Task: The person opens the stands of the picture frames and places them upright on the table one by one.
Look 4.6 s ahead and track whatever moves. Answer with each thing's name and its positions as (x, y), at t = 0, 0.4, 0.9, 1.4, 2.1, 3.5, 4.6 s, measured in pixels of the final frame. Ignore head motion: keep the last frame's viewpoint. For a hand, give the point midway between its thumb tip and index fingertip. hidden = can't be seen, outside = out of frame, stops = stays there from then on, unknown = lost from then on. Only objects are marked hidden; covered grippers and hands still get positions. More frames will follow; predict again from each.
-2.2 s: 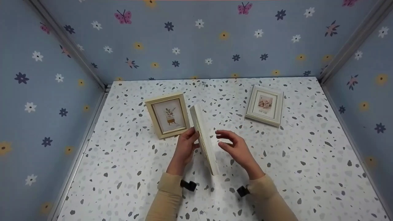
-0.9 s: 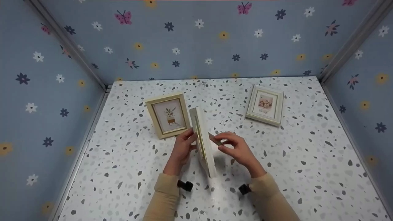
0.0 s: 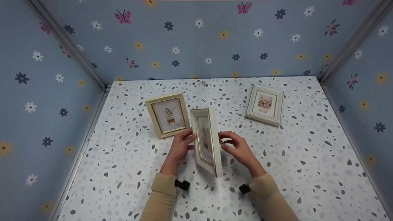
silver picture frame with plant print: (206, 142) (207, 140) (209, 137) (211, 131) (217, 121) (220, 118) (220, 118)
left hand: (193, 127) (194, 127) (192, 127) (190, 123) (196, 116) (199, 113) (200, 125)
right hand: (214, 136) (215, 137) (219, 134) (227, 126) (232, 118) (232, 117) (249, 122)

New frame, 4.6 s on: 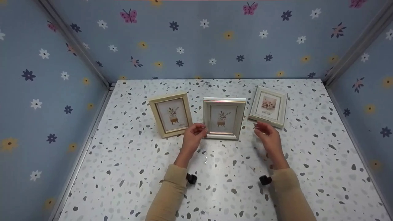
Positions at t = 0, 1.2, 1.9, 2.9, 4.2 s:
white picture frame with pink photo: (268, 106) (268, 106) (268, 106) (269, 106) (278, 107)
left hand: (203, 126) (256, 123) (252, 113) stops
right hand: (252, 123) (281, 122) (285, 116) (280, 114) (289, 112)

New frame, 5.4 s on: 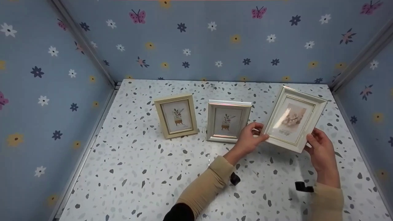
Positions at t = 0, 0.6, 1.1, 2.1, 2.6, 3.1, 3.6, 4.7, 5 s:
white picture frame with pink photo: (293, 119) (290, 123) (290, 129) (291, 142) (292, 150) (292, 151) (288, 143) (289, 132) (289, 130)
left hand: (262, 129) (260, 136) (261, 144) (249, 139) (245, 134) (244, 132) (247, 133) (259, 134) (261, 131)
right hand: (303, 127) (297, 128) (294, 131) (288, 138) (287, 143) (288, 144) (290, 142) (298, 140) (298, 138)

